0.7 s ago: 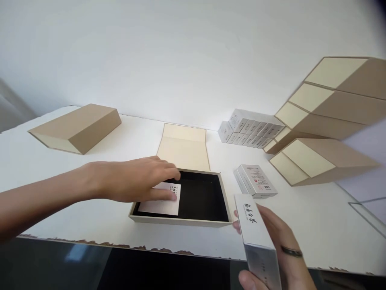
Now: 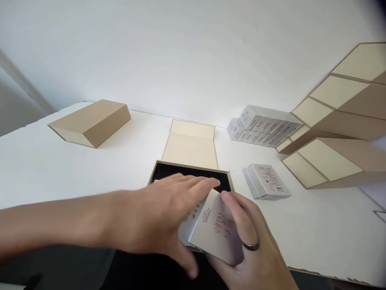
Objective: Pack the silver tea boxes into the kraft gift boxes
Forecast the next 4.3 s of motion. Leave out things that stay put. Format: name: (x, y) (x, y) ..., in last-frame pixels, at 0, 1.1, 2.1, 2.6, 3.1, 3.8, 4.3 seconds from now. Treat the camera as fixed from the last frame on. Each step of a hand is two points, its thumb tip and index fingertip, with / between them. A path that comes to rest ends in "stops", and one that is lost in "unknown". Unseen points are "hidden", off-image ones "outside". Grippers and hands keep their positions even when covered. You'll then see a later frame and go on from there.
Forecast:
silver tea box: (214, 228) (177, 197) (168, 207) stops
silver tea box: (268, 179) (263, 180) (280, 196) (283, 241) (253, 200) (216, 197) (216, 198)
silver tea box: (259, 191) (259, 193) (284, 214) outside (287, 252) (317, 276) (312, 279)
left hand: (191, 262)/(218, 184) (172, 220)/(187, 192) (194, 245)/(210, 191) outside/(259, 210) (241, 211)/(231, 204) (202, 194)/(194, 193) (202, 191)/(198, 197)
right hand: (217, 234)/(224, 196) (248, 181)/(260, 166) (271, 203)/(303, 195) (300, 272)/(340, 233) (288, 246)/(301, 218) (343, 281)/(325, 239) (332, 280)/(321, 239)

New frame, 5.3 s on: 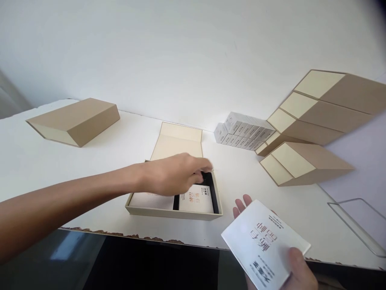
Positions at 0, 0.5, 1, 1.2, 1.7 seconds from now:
silver tea box: (264, 245) (213, 241) (200, 198) stops
left hand: (200, 185)/(211, 175) (199, 232)/(224, 206) (194, 227)/(196, 189) (189, 223)/(198, 187) (188, 221)/(194, 182)
right hand: (286, 236)/(262, 208) (238, 213)/(225, 201) (254, 214)/(247, 206) (247, 214)/(244, 206) (221, 216)/(223, 209)

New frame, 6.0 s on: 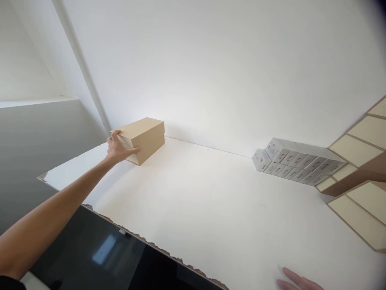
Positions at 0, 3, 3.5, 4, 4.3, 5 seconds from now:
kraft gift box: (140, 134) (143, 137) (167, 135) stops
row of silver tea boxes: hidden outside outside outside outside (275, 216)

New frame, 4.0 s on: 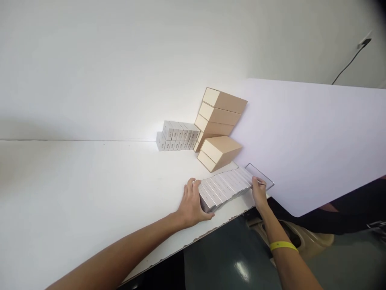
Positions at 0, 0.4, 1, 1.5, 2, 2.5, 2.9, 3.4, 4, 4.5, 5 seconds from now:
row of silver tea boxes: (226, 188) (218, 190) (164, 182) (165, 153) (167, 152) stops
left hand: (214, 216)/(201, 181) (200, 215)/(193, 183) (127, 206)/(126, 167) (140, 165)/(136, 142) (143, 163)/(140, 141) (145, 163)/(142, 141) (151, 162)/(146, 143) (159, 160)/(161, 145) (156, 161)/(158, 147) (153, 160)/(155, 146) (158, 158)/(157, 145)
right hand: (252, 177)/(254, 175) (248, 181)/(249, 180) (197, 176)/(203, 166) (190, 147)/(194, 145) (193, 147)/(197, 146) (193, 146)/(199, 145) (178, 155)/(184, 150) (163, 160)/(166, 149) (159, 165)/(163, 151) (161, 162)/(162, 150) (160, 159)/(163, 147)

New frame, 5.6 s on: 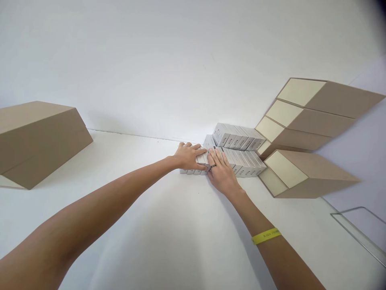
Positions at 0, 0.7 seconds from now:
left hand: (209, 169)/(207, 152) (203, 167)/(199, 150)
right hand: (211, 167)/(208, 155) (212, 166)/(211, 162)

